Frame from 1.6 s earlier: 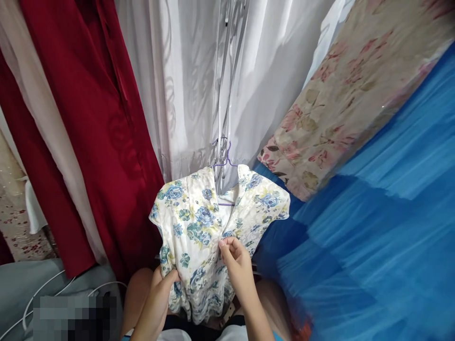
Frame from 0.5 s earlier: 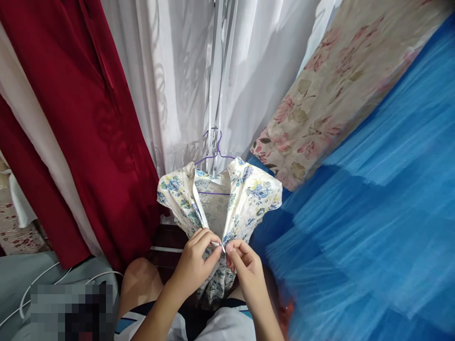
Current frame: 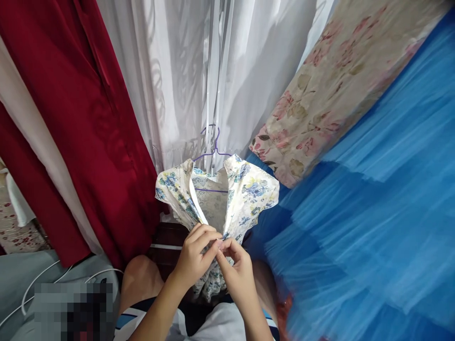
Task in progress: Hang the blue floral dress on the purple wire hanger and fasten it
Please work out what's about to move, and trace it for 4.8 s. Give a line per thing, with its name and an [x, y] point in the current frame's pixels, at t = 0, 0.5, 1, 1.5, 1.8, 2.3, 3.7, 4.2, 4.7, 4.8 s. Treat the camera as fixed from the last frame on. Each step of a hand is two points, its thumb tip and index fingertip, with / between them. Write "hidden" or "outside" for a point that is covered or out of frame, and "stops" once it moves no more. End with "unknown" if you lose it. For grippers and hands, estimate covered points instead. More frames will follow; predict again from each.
white dress with blue flowers: [217, 222] [215, 224] [220, 217] [212, 221] [208, 216] [211, 216] [229, 275] [248, 279] [229, 249] [229, 249]
left hand: [217, 243]/[224, 243] [215, 198]/[218, 197] [215, 164]/[217, 164] [214, 179]/[222, 175] [200, 163]/[202, 162] [158, 174]/[157, 173] [220, 302]/[224, 294] [192, 284]/[181, 277] [162, 243]/[164, 249] [164, 255]/[165, 252]
right hand: [217, 247]/[219, 256] [216, 250]/[222, 262] [223, 252]/[228, 262] [219, 178]/[216, 186] [216, 182]/[218, 191] [203, 202]/[209, 209] unknown

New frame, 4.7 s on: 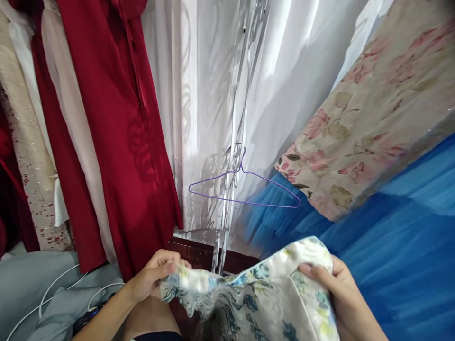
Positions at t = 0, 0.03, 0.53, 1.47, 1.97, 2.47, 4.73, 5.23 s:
white dress with blue flowers: [259, 298] [259, 299] [226, 264] [235, 235] [243, 256] [233, 257] [218, 260] [214, 256]
left hand: [178, 274]/[179, 279] [180, 290]/[180, 283] [176, 220]/[178, 226] [205, 185]/[212, 177] [203, 179]/[207, 185] [193, 187]/[186, 194] [199, 286]/[195, 266] [201, 306]/[199, 284]
right hand: [297, 262]/[296, 268] [299, 256]/[294, 260] [258, 210]/[254, 208] [287, 206]/[287, 199] unknown

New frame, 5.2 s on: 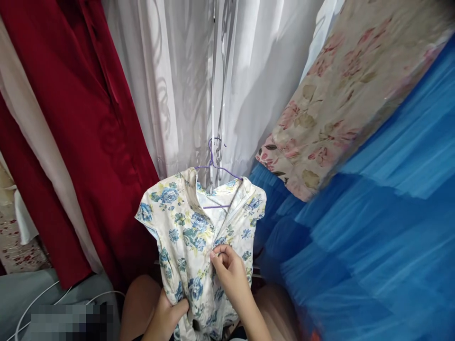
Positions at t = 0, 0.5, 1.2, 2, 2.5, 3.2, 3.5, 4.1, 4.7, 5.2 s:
white dress with blue flowers: [203, 248] [204, 242] [218, 242] [215, 236] [209, 233] [211, 237] [212, 234] [210, 234] [213, 269] [225, 300]
left hand: [193, 296]/[190, 276] [168, 273]/[162, 263] [215, 284]/[213, 286] [211, 275]/[212, 282] [211, 269]/[214, 273] [202, 212]/[204, 200] [210, 185]/[212, 185] unknown
right hand: [212, 251]/[214, 254] [229, 272]/[233, 287] [218, 281]/[217, 296] [216, 248]/[217, 260] [214, 201]/[216, 214] [216, 192]/[215, 198] [218, 193]/[218, 202] [213, 232]/[214, 237] [227, 266]/[229, 258] [227, 286]/[227, 274]

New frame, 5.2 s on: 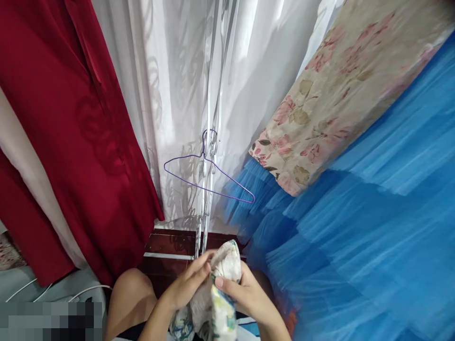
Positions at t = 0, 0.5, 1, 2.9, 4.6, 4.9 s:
white dress with blue flowers: [217, 294] [237, 248] [202, 236] hidden [208, 228] [207, 235]
purple wire hanger: [207, 174] [207, 174] [207, 174] hidden [226, 169] [226, 169]
left hand: [212, 266]/[219, 254] [203, 262]/[199, 268] [163, 221]/[163, 222] unknown
right hand: [219, 281]/[219, 267] [265, 191]/[272, 194] [227, 173]/[227, 178] [224, 299]/[200, 258] [218, 289]/[211, 287] [220, 261]/[222, 259]

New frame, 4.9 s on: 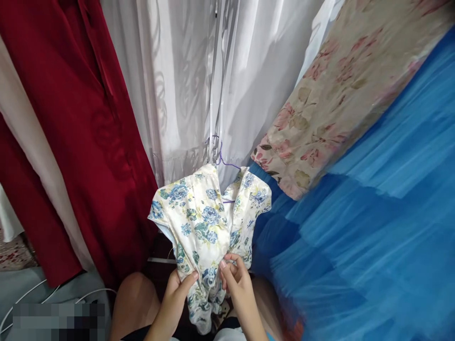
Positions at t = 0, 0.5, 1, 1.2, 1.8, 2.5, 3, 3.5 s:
white dress with blue flowers: [210, 237] [204, 237] [218, 230] [220, 227] [220, 227] [225, 232] [218, 245] [217, 237]
left hand: [195, 271]/[195, 262] [185, 268]/[183, 260] [211, 270]/[218, 262] [220, 265]/[225, 267] [222, 263]/[228, 267] [223, 167]/[222, 169] [214, 185]/[220, 182] [201, 172]/[202, 167]
right hand: [223, 261]/[224, 261] [226, 254]/[226, 264] [222, 266]/[224, 278] [224, 267]/[226, 278] [222, 271]/[226, 281] [225, 282]/[232, 295] [223, 202]/[218, 206] [217, 195]/[213, 202]

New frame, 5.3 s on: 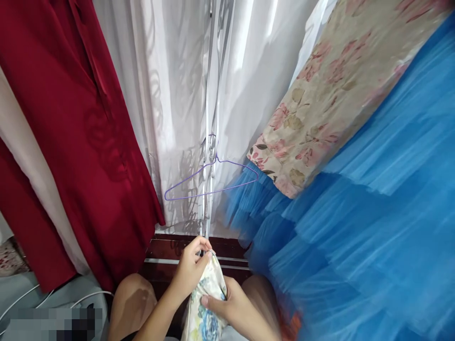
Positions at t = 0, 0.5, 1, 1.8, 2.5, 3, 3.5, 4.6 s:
white dress with blue flowers: [206, 301] [232, 305] [237, 292] [198, 218] [218, 227] [216, 235] [209, 237] hidden
right hand: [206, 301]/[204, 293] [249, 288]/[243, 279] [265, 270]/[265, 272] [223, 200]/[224, 207] [274, 191]/[269, 198] unknown

